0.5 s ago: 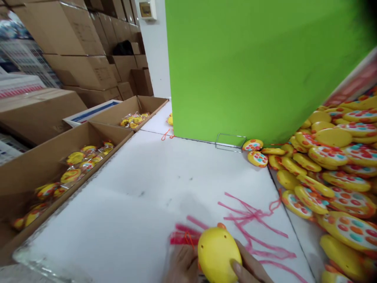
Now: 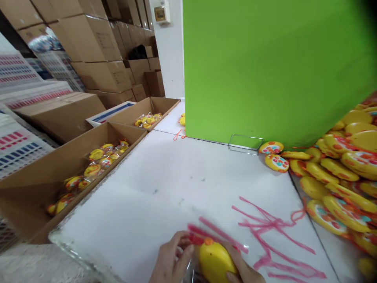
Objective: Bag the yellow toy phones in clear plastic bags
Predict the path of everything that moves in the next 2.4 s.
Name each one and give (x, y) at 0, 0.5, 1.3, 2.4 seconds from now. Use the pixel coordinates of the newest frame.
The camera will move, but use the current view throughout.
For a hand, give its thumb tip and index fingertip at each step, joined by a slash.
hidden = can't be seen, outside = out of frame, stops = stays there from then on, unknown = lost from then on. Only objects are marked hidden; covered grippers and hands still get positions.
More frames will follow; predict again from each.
yellow duck toy phone: hidden (204, 278) (217, 282) (141, 90)
clear plastic bag: (203, 261) (205, 264) (216, 267) (140, 87)
left hand: (190, 247)/(193, 245) (200, 250)/(203, 251) (197, 249)/(198, 256) (157, 143)/(154, 133)

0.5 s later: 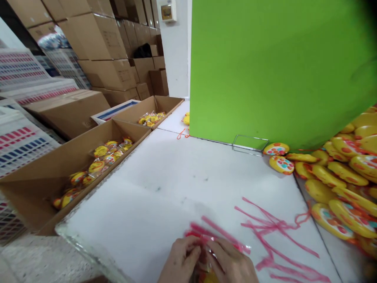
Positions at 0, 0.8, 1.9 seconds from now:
yellow duck toy phone: (206, 275) (218, 280) (148, 87)
clear plastic bag: (206, 261) (217, 265) (146, 85)
left hand: (201, 248)/(205, 249) (199, 246)/(199, 253) (162, 140)/(159, 131)
right hand: (210, 253)/(206, 253) (284, 267)/(279, 266) unknown

